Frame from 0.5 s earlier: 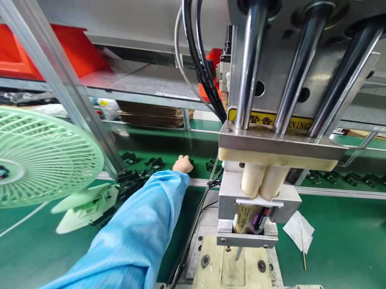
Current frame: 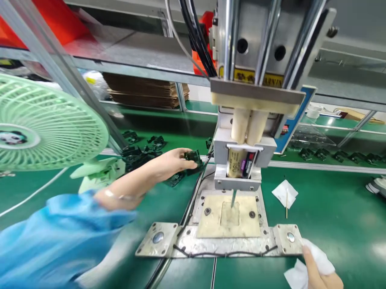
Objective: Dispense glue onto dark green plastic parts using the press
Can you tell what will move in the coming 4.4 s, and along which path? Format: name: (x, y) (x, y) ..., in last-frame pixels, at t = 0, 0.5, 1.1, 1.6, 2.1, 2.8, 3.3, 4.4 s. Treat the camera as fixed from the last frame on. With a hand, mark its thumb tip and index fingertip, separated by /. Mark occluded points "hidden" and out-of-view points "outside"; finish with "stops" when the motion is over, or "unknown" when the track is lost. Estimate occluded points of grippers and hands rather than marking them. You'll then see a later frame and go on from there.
white wiping cloth: (311, 263) (307, 263) (307, 261) (300, 249) stops
dark green plastic part: hidden (229, 224) (232, 210) stops
right hand: (304, 248)/(302, 250) (302, 246)/(298, 247) (303, 239)/(300, 237) (290, 226)/(294, 227) stops

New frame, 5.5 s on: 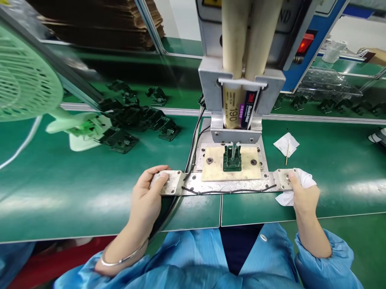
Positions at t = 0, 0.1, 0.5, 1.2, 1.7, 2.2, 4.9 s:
white wiping cloth: (298, 185) (298, 185) (298, 186) (298, 184) (274, 269) (265, 264) (302, 191)
dark green plastic part: (232, 158) (232, 158) (232, 158) (220, 192) (238, 240) (242, 245) hidden
right hand: (289, 172)/(291, 172) (289, 172)/(291, 173) (288, 172)/(292, 174) (290, 172)/(292, 172) (258, 260)/(264, 275) (251, 256)/(255, 276) (297, 180)/(294, 185)

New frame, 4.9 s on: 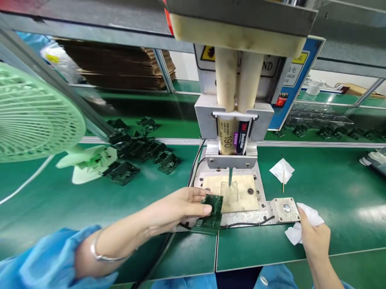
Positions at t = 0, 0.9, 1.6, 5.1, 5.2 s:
white wiping cloth: (305, 222) (302, 215) (297, 214) stops
dark green plastic part: (209, 214) (229, 190) stops
right hand: (298, 209)/(297, 214) (290, 201)/(292, 202) (286, 200)/(289, 199) stops

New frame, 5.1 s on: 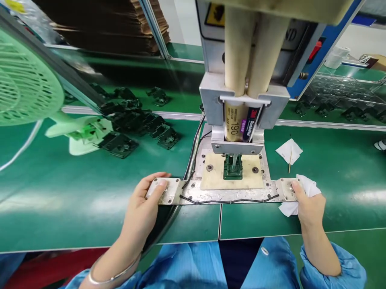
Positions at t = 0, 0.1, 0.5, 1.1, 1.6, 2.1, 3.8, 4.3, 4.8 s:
white wiping cloth: (302, 193) (301, 193) (301, 193) (315, 198) (246, 287) hidden hidden hidden (303, 198)
dark green plastic part: (233, 167) (233, 167) (233, 167) (213, 235) outside (224, 254) hidden (202, 103) hidden
dark green plastic part: hidden hidden hidden hidden hidden hidden (167, 98) (179, 97) (191, 96)
right hand: (290, 181)/(294, 181) (290, 181)/(293, 181) (290, 181)/(294, 181) (301, 192)/(302, 192) unknown

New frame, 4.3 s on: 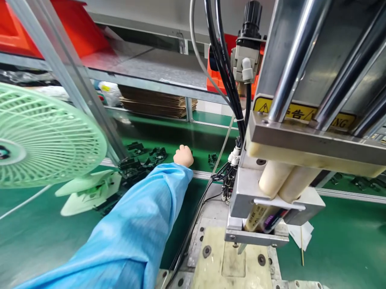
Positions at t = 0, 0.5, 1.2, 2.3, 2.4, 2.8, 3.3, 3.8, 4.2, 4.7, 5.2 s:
dark green plastic part: (196, 156) (207, 157) (228, 283) (239, 255) stops

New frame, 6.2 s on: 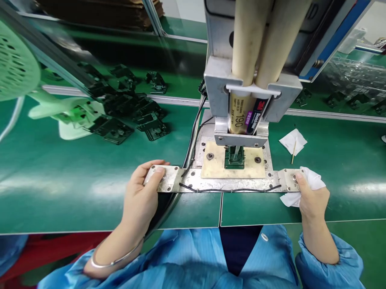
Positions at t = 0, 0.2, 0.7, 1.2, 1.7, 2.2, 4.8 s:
white wiping cloth: (306, 185) (306, 185) (305, 185) (323, 195) (256, 261) (280, 271) (306, 188)
dark green plastic part: (234, 157) (234, 157) (234, 154) (230, 193) (243, 223) (235, 244) hidden
right hand: (295, 173)/(299, 172) (295, 173)/(300, 171) (295, 173)/(298, 172) (306, 184)/(311, 186) (250, 258)/(240, 262) (263, 265)/(257, 274) (301, 176)/(299, 179)

